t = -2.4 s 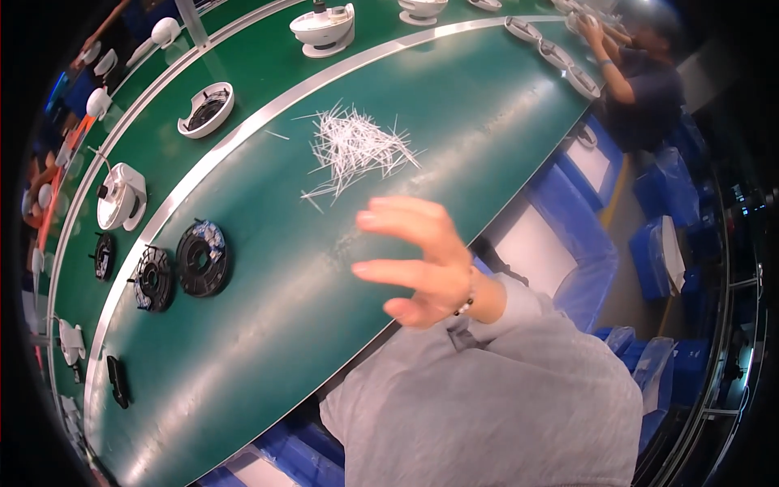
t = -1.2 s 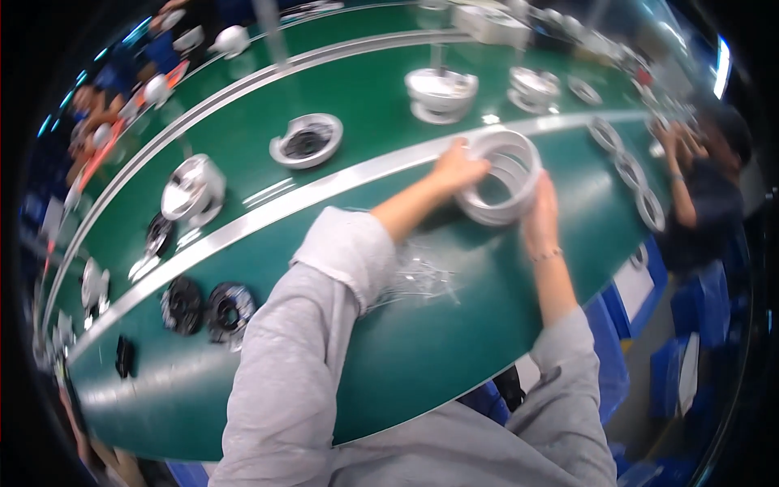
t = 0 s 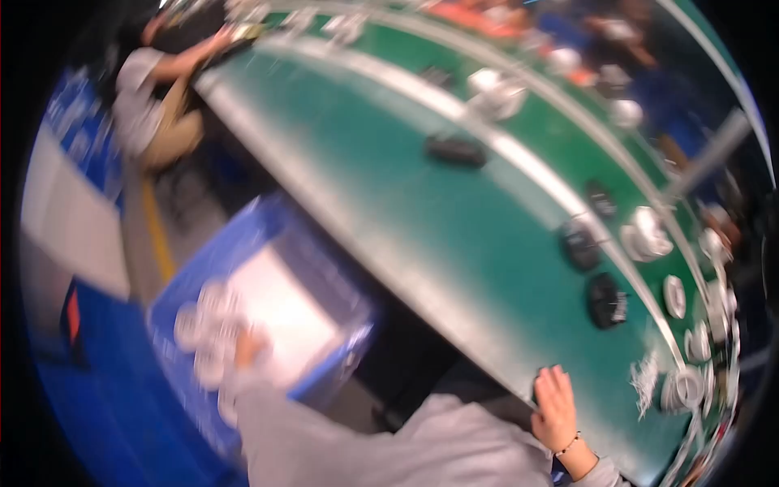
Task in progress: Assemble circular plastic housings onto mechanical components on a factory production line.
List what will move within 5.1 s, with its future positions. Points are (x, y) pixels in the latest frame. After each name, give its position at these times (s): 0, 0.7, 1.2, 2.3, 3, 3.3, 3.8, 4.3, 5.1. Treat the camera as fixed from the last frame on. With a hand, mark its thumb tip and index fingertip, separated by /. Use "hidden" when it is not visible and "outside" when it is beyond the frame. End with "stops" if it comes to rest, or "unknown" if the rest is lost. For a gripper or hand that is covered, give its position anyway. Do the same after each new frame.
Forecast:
stack of white plastic rings: (222, 353) (248, 245) (652, 429) (663, 423) stops
stack of white plastic rings: (207, 310) (207, 310) (207, 310) (207, 310) (199, 288) hidden hidden hidden (651, 451)
left hand: (277, 325)/(267, 317) (273, 275)/(257, 248) (667, 437)/(669, 430) (631, 314)/(653, 293) (243, 262)/(246, 249) (425, 199)/(435, 194) (398, 166)/(403, 166) (589, 212)/(585, 216) (679, 425)/(675, 444)
right hand: (544, 409)/(541, 378) (527, 419)/(546, 382) (650, 464)/(659, 429) (650, 441)/(670, 434) (503, 365)/(499, 317) (478, 346)/(486, 312) (453, 339)/(466, 306) (607, 392)/(622, 383) (655, 472)/(666, 444)

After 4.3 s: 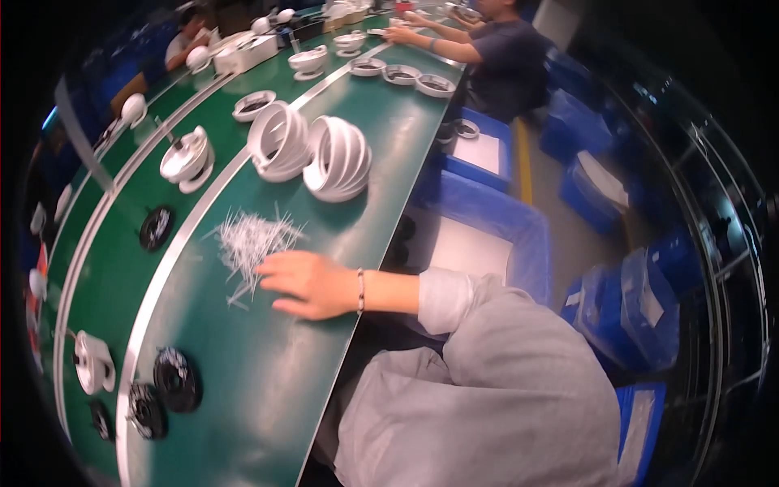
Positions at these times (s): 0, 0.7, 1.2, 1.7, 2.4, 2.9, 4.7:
stack of white plastic rings: hidden (370, 194) (342, 214) (313, 230) (331, 262) stops
white plastic ring housing: hidden hidden hidden hidden (252, 382) (250, 386) (143, 422)
black disc with circuit board: (156, 228) (156, 228) (156, 228) (156, 228) (168, 219) (112, 372) (138, 442)
left hand: (126, 395)/(130, 393) (316, 174)/(356, 154) (291, 216)/(283, 207) (234, 221)/(229, 197) (157, 217)/(152, 209) (116, 387)/(106, 368) (120, 455)/(117, 421)
right hand: (282, 307)/(268, 286) (405, 159)/(363, 148) (367, 174)/(342, 175) (300, 202)/(306, 177) (255, 356)/(262, 354) (267, 420)/(199, 380) (164, 465)/(108, 400)

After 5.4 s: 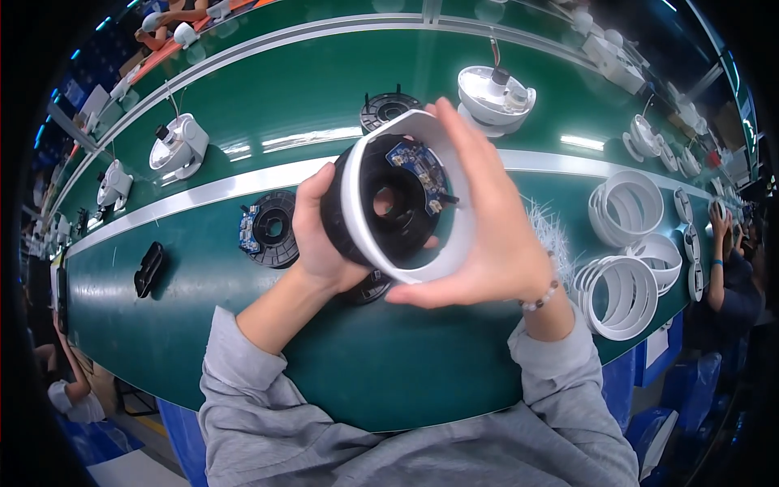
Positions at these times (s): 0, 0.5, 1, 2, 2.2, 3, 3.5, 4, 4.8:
white plastic ring housing: (408, 198) (322, 217) (250, 238) (227, 207) (269, 130) (248, 115) stops
black disc with circuit board: (385, 200) (317, 216) (258, 236) (232, 210) (268, 132) (247, 115) stops
white plastic ring housing: hidden hidden hidden hidden hidden (540, 336) (328, 306) (285, 320) (141, 240)
black disc with circuit board: (389, 112) (389, 112) (389, 112) (389, 112) (389, 112) (401, 115) (188, 122) (129, 203) (121, 254)
left hand: (325, 160)/(397, 148) (274, 169)/(352, 157) (240, 173)/(322, 166) (228, 161)/(270, 160) (253, 107)/(276, 112) (397, 109)/(396, 82) (223, 123)/(235, 108) (164, 214)/(174, 180) (130, 257)/(160, 211)
right hand: (407, 287)/(448, 110) (359, 301)/(390, 116) (315, 296)/(327, 141) (274, 309)/(281, 175) (336, 339)/(330, 285) (598, 344)/(602, 352) (380, 329)/(397, 252) (310, 343)/(303, 249) (146, 299)/(160, 178)

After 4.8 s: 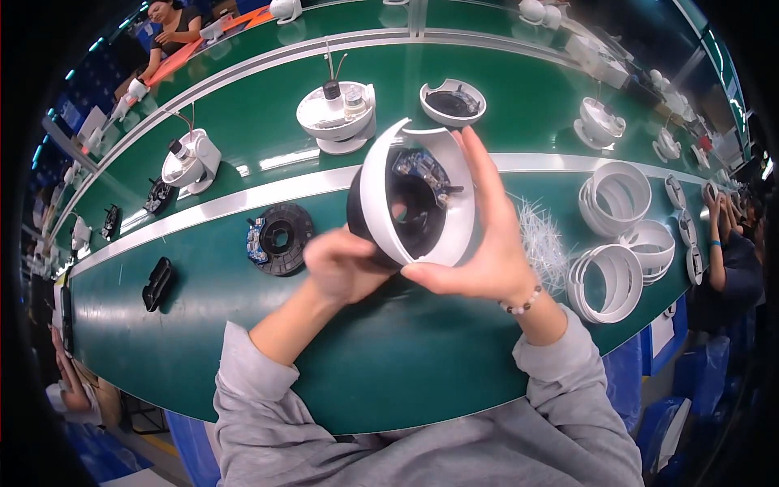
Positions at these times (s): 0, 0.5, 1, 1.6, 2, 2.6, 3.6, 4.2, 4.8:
white plastic ring housing: (417, 195) (385, 240) (356, 256) (320, 267) (305, 279) (263, 296) (206, 311) (183, 316) (161, 320)
black disc with circuit board: (399, 207) (364, 242) (341, 261) (298, 274) (277, 286) (255, 301) (197, 310) (179, 318) (159, 320)
left hand: (359, 223)/(402, 173) (321, 184)/(389, 193) (309, 198)/(373, 211) (270, 213)/(331, 225) (248, 228)/(313, 237) (229, 239)/(272, 247) (180, 256)/(219, 261) (157, 262)/(192, 267) (131, 288)/(167, 282)
right hand: (413, 271)/(471, 133) (410, 311)/(403, 156) (369, 332)/(359, 185) (331, 341)/(319, 195) (312, 363)/(281, 209) (277, 365)/(225, 230) (221, 373)/(176, 255) (205, 368)/(156, 271) (181, 366)/(143, 270)

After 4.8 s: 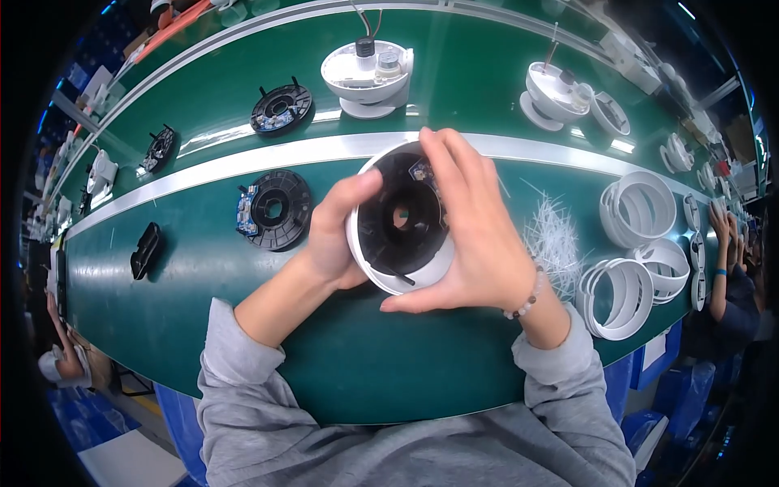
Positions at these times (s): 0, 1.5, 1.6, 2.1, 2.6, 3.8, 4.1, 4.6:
white plastic ring housing: (403, 217) (236, 95) (219, 91) stops
black disc with circuit board: (400, 215) (235, 96) (220, 92) stops
white plastic ring housing: hidden (597, 287) (597, 287) (579, 277) (346, 273) (158, 181) (166, 162) (154, 176)
black disc with circuit board: (282, 108) (282, 108) (282, 108) (306, 91) (232, 98) (166, 184) (151, 183) (146, 189)
left hand: (357, 161)/(430, 166) (207, 92)/(209, 88) (209, 80)/(209, 66) (303, 76)/(302, 58) (222, 97)/(235, 84) (136, 162)/(191, 138) (120, 177)/(174, 140) (121, 199)/(166, 162)
right hand: (403, 288)/(436, 135) (631, 275)/(645, 269) (625, 263)/(638, 253) (648, 248)/(647, 228) (383, 270)/(398, 218) (175, 255)/(151, 107) (169, 239)/(207, 79) (122, 223)/(208, 127)

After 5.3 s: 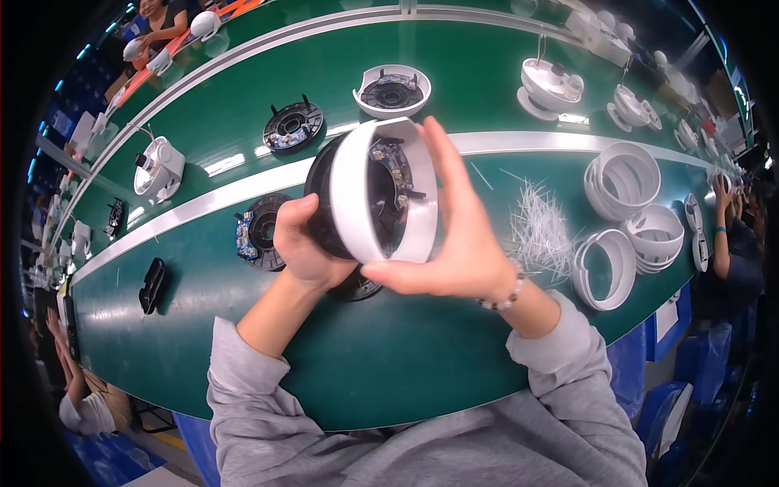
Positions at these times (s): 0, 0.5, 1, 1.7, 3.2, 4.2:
white plastic ring housing: (385, 192) (321, 217) (303, 224) (254, 243) (197, 262) (135, 203)
black disc with circuit board: (358, 195) (322, 216) (309, 221) (267, 237) (222, 248) (137, 203)
left hand: (290, 195)/(356, 158) (235, 195)/(320, 168) (221, 208)/(295, 179) (201, 268)/(267, 193) (174, 277)/(202, 229) (115, 210)/(123, 205)
right hand: (379, 276)/(436, 122) (315, 291)/(364, 137) (298, 295)/(331, 151) (254, 311)/(287, 161) (209, 313)/(199, 205) (498, 352)/(516, 325)

